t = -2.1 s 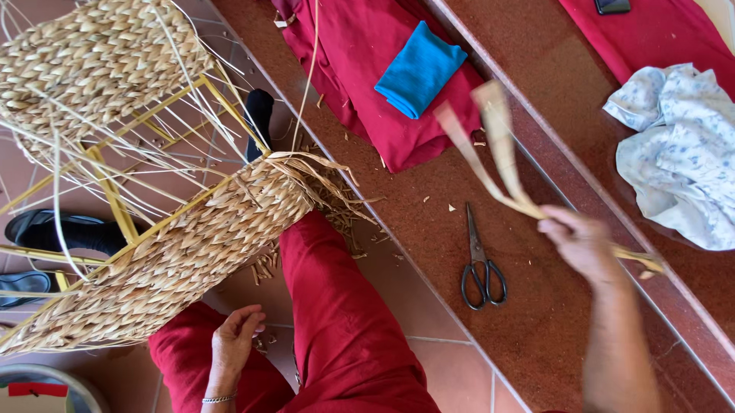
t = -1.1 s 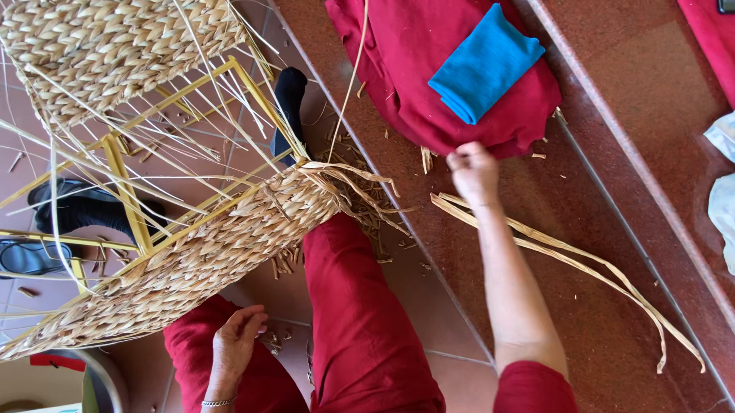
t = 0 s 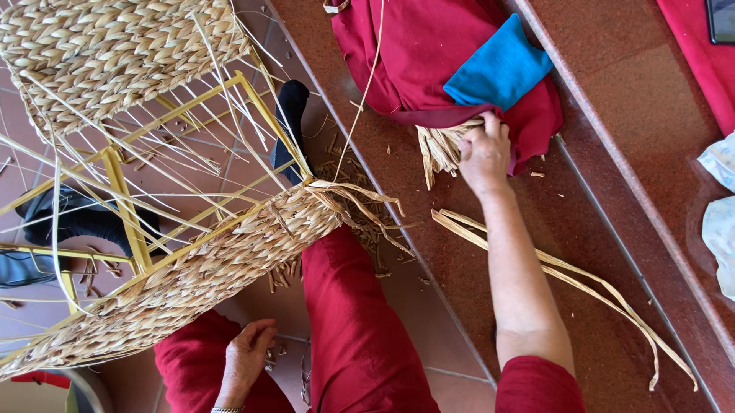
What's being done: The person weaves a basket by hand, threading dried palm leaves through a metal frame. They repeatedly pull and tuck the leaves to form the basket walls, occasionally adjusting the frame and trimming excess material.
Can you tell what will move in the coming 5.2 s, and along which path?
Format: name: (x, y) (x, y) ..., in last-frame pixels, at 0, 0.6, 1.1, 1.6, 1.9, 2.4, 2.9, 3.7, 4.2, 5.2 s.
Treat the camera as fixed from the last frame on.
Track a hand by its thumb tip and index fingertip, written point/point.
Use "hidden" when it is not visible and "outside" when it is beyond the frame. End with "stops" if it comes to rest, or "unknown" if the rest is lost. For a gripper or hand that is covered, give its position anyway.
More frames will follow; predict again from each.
single dried leaf strip: hidden hidden hidden hidden hidden hidden (397, 277) (315, 345) (236, 377) (270, 360)
dark red wrapping cloth: (436, 57) (435, 55) (439, 52) (441, 48) (440, 48) (439, 47) (415, 73) stops
left hand: (270, 331)/(271, 321) (278, 335)/(278, 327) (280, 336)/(280, 327) (279, 336)/(279, 328) (279, 335)/(279, 327) (279, 333)/(279, 324) (383, 307)/(395, 307) (258, 303)/(268, 296) (176, 336)/(189, 327) (128, 348)/(136, 340)
right hand: (464, 143)/(467, 147) (496, 151)/(486, 144) (491, 152)/(489, 142) (480, 146)/(489, 140) (470, 145)/(491, 134) (465, 170)/(475, 175) (406, 358)/(410, 357) (378, 340)/(372, 313) (299, 353)/(304, 356) (424, 323)/(424, 325)

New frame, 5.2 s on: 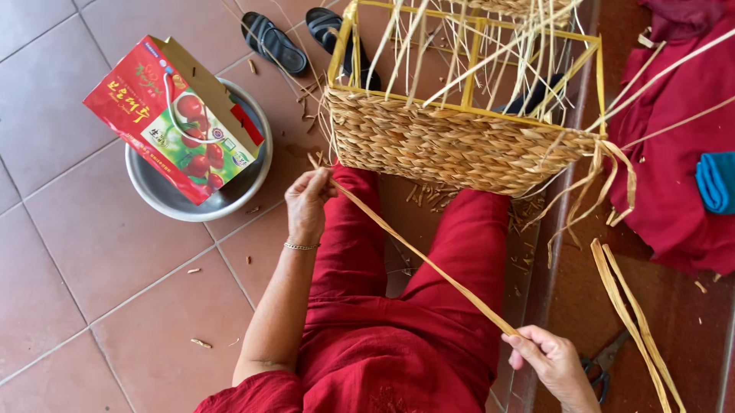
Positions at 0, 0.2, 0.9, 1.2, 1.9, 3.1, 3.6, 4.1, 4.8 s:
single dried leaf strip: (425, 259) (429, 253) (447, 268) (504, 286) (469, 248) stops
partly woven basket on a yellow metal frame: (462, 117) (462, 117) (462, 117) (462, 117) (462, 117) (472, 109) (471, 110) (476, 123) (482, 127)
left hand: (322, 173)/(327, 173) (335, 178)/(338, 180) (338, 197)/(342, 198) (384, 229)/(389, 231) (335, 173)/(322, 149) (454, 48)/(440, 24) (457, 38)/(447, 31) (401, 85)/(394, 86) (397, 99)/(390, 98)
right hand: (512, 338)/(507, 339) (526, 336)/(520, 336) (546, 335)/(545, 330) (614, 337)/(620, 330) (528, 232)/(530, 223) (410, 66)/(436, 29) (429, 75)/(444, 47) (426, 103)/(423, 96) (425, 117)/(421, 112)

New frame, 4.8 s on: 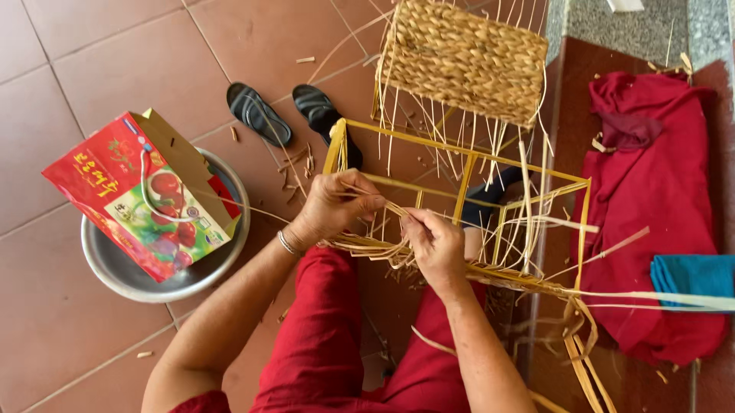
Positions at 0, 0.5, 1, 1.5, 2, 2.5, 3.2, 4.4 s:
left hand: (380, 202)/(373, 200) (380, 211)/(370, 207) (381, 218)/(375, 213) (372, 231)/(373, 223) (378, 223)/(380, 213) (393, 203)/(399, 201) (400, 213)/(400, 208) (379, 164)/(383, 163)
right hand: (406, 218)/(402, 212) (408, 219)/(408, 220) (411, 226)/(413, 227) (408, 220)/(411, 214) (407, 219)/(413, 225) (415, 211)/(420, 219) (410, 212)/(415, 205) (423, 236)/(433, 223)

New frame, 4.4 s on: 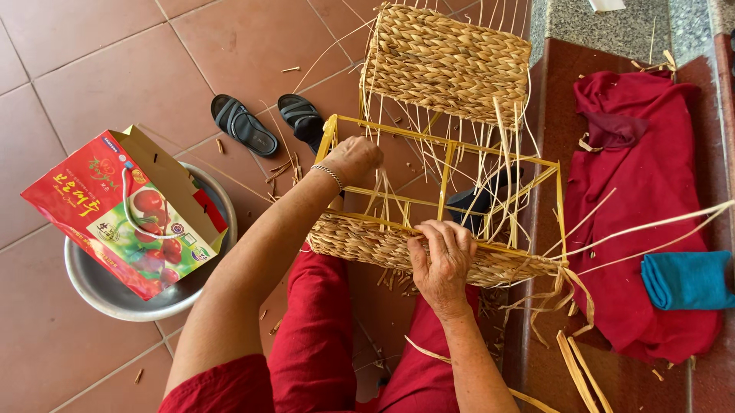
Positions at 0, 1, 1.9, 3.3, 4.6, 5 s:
left hand: (366, 165)/(370, 165) (366, 202)/(354, 197) (327, 171)/(328, 151) (385, 249)/(379, 236) (403, 243)/(392, 233) (396, 227)/(390, 229)
right hand: (409, 237)/(418, 225) (405, 231)/(416, 213) (417, 226)/(419, 211) (434, 230)/(435, 230) (419, 232)/(421, 227) (423, 223)/(423, 222)

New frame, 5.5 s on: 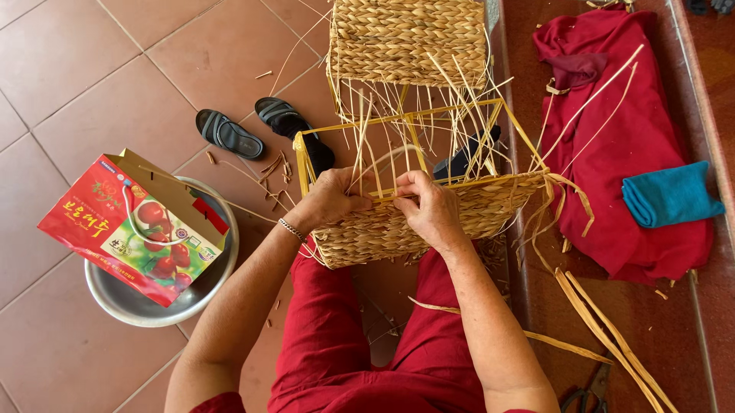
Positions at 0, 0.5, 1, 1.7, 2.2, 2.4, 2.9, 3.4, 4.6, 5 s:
single dried leaf strip: (529, 335) (529, 335) (508, 327) (395, 281) (380, 266) (381, 263) (390, 275) (395, 275) (395, 271) (397, 269)
partly woven basket on a yellow metal frame: (419, 193) (421, 195) (423, 194) (425, 185) (426, 187) (427, 187) (427, 191) (429, 190) (433, 185) (435, 191)
left hand: (369, 207)/(374, 178) (324, 199)/(325, 196) (308, 203)/(309, 191) (323, 212)/(325, 197) (325, 212)/(332, 201) (323, 212)/(333, 200) (323, 207)/(336, 199) (327, 204)/(329, 202) (327, 168)/(333, 175) (316, 140)/(322, 145)
right hand: (392, 200)/(399, 180) (421, 270)/(422, 255) (432, 296)/(431, 290) (357, 229)/(343, 214) (348, 225)/(334, 208) (350, 226)/(334, 208) (354, 236)/(334, 207) (347, 228)/(331, 210) (335, 220)/(330, 196) (332, 226)/(326, 201)

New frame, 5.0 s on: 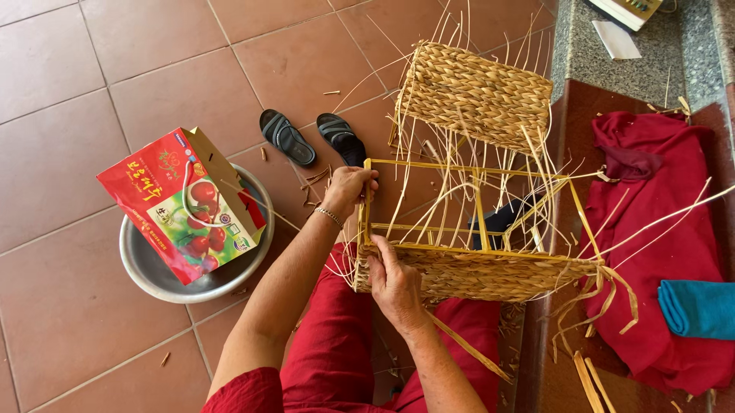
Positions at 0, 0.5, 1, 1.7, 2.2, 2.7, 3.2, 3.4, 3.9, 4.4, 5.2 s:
single dried leaf strip: (442, 326) (437, 324) (438, 328) (467, 347) (481, 355) (477, 354) (468, 346) (469, 346) (470, 347) (467, 345) (434, 341)
left hand: (371, 170)/(374, 176) (366, 166)/(365, 175) (365, 166)/(361, 171) (368, 231)/(374, 226) (370, 229)/(381, 234) (346, 223)/(353, 229) (375, 242)/(381, 221) (370, 239)/(375, 228) (371, 240)/(372, 231) (372, 236)/(382, 224) (367, 245)/(379, 241)
right hand: (372, 259)/(374, 234) (368, 261)/(371, 234) (369, 259)/(371, 237) (381, 245)/(374, 235) (384, 243)/(379, 230) (388, 241)/(379, 227) (385, 246)/(384, 224) (384, 244)/(380, 225) (383, 247)/(385, 219) (382, 245)/(382, 221) (371, 289)/(372, 295)

